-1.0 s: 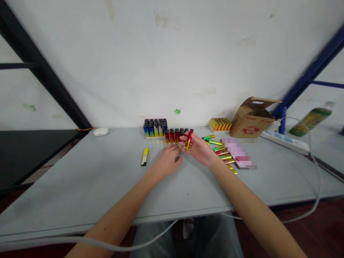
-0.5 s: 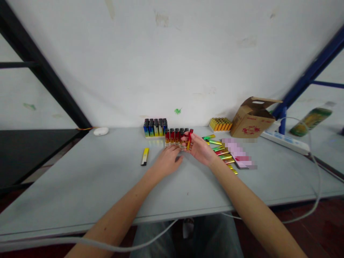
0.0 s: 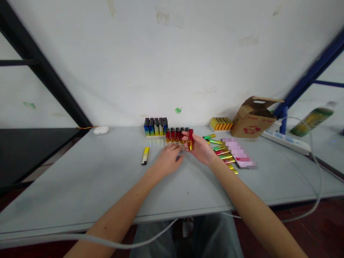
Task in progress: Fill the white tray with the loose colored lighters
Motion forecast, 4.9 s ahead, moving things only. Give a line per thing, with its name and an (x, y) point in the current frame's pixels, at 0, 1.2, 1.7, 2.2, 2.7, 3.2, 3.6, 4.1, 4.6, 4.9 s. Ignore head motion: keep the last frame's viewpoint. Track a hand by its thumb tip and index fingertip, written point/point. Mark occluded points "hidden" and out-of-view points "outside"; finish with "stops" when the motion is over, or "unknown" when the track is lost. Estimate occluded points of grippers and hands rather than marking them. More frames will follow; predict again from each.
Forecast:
red and gold lighter: (190, 140) (193, 139) (193, 139) (192, 140) (191, 141) (189, 141) (183, 145) (174, 143) (173, 145) (180, 146)
left hand: (182, 156)/(185, 149) (183, 156)/(184, 150) (183, 156)/(185, 151) (183, 156)/(186, 151) (182, 156)/(186, 150) (184, 152)/(188, 152) (191, 149)/(189, 148) (180, 145)/(182, 142) (172, 137)/(179, 145) (186, 143)/(185, 144)
right hand: (191, 134)/(185, 134) (193, 132)/(186, 131) (192, 132)/(186, 132) (190, 137)/(186, 132) (187, 138)/(183, 135) (186, 139)/(181, 139) (184, 141)/(179, 144) (189, 135)/(179, 141) (187, 137)/(179, 142) (183, 142)/(181, 145)

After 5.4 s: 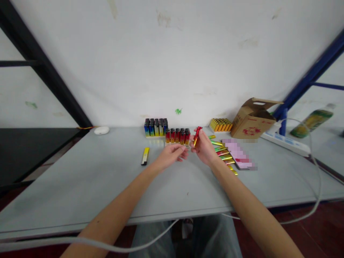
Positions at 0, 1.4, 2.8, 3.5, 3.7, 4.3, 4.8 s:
red and gold lighter: (196, 137) (195, 143) (192, 142) (190, 140) (188, 140) (181, 143) (170, 139)
left hand: (188, 147)/(188, 153) (182, 141)/(181, 149) (179, 143)/(181, 149) (176, 143)/(178, 146) (175, 142)/(176, 140) (179, 143)/(179, 141) (174, 139)/(175, 136)
right hand: (199, 128)/(194, 131) (194, 137)/(193, 143) (195, 136)/(187, 136) (191, 136)/(190, 136) (187, 139)/(187, 135) (181, 145)/(181, 142) (190, 140)/(187, 140)

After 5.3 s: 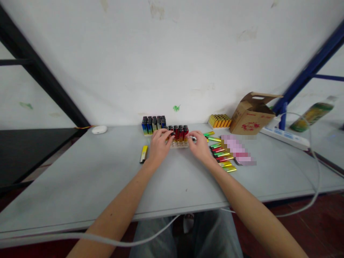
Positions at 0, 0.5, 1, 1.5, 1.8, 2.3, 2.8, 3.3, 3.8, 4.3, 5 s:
red and gold lighter: (218, 150) (218, 150) hidden hidden hidden hidden hidden (197, 143) (197, 136) (195, 136) (193, 138)
left hand: (173, 136)/(173, 132) (172, 138)/(173, 127) (172, 142)/(171, 130) (170, 142)/(161, 129) (170, 145)/(162, 134) (171, 146)/(164, 137) (170, 145)/(163, 135) (170, 147)/(165, 144) (169, 146)/(164, 140) (170, 146)/(165, 138) (170, 146)/(164, 137)
right hand: (189, 138)/(186, 138) (188, 138)/(185, 138) (200, 140)/(198, 136) (198, 141)/(198, 136) (194, 143)/(200, 136) (196, 143)/(202, 139) (197, 142)/(194, 133) (196, 145)/(195, 145) (197, 138)/(196, 138) (195, 134)/(194, 137) (189, 136)/(188, 138)

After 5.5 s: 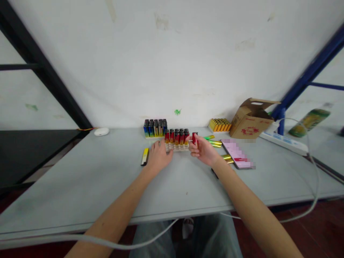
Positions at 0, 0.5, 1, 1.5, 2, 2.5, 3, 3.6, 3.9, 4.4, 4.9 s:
red and gold lighter: (195, 140) (201, 140) (199, 141) (196, 143) (196, 144) (194, 144) (194, 145) (189, 144) (185, 141) (181, 145) (177, 141)
left hand: (171, 149)/(165, 140) (170, 149)/(165, 139) (171, 149)/(165, 140) (170, 149)/(165, 141) (171, 149)/(166, 141) (171, 149)/(165, 141) (171, 149)/(165, 141) (170, 145)/(165, 139) (173, 139)/(173, 140) (179, 143)/(177, 143) (173, 139)/(172, 137)
right hand: (193, 135)/(189, 140) (202, 129)/(203, 144) (198, 133)/(201, 144) (195, 136)/(196, 145) (196, 135)/(197, 146) (193, 138)/(195, 146) (194, 138)/(194, 146) (189, 138)/(185, 139) (182, 145)/(181, 141) (180, 149)/(178, 147) (182, 146)/(180, 147)

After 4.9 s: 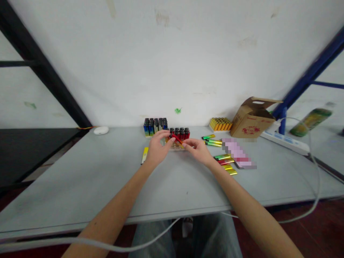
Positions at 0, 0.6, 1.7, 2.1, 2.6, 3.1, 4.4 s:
red and gold lighter: (177, 140) (168, 136) stops
red and gold lighter: (226, 161) (226, 161) (226, 161) (226, 161) (226, 161) (223, 156) (206, 136)
left hand: (173, 138)/(172, 136) (169, 138)/(169, 134) (171, 139)/(172, 131) (172, 144)/(163, 127) (172, 147)/(164, 137) (172, 147)/(164, 139) (172, 147)/(163, 140)
right hand: (182, 145)/(181, 146) (186, 147)/(186, 143) (186, 148)/(185, 145) (186, 149)/(185, 146) (210, 152)/(206, 151) (218, 157)/(214, 159) (197, 136)/(196, 138)

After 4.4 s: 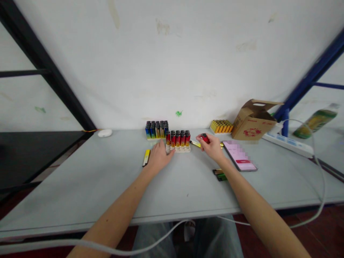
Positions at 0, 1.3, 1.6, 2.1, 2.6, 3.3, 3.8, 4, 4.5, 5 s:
red and gold lighter: (205, 139) (203, 142) (199, 142) (189, 148) stops
left hand: (173, 149)/(165, 142) (173, 149)/(166, 144) (169, 147)/(164, 143) (184, 149)/(184, 145) (186, 150)/(187, 149) (187, 149)/(187, 151) (188, 150)/(186, 152) (187, 150)/(187, 152) (187, 150)/(187, 152) (188, 150)/(188, 145)
right hand: (197, 138)/(197, 140) (201, 132)/(204, 148) (199, 135)/(195, 145) (183, 152)/(183, 153) (181, 155)/(185, 159) (181, 156)/(189, 161) (180, 157)/(189, 161) (180, 157)/(189, 160) (180, 156)/(186, 159) (181, 153)/(186, 157)

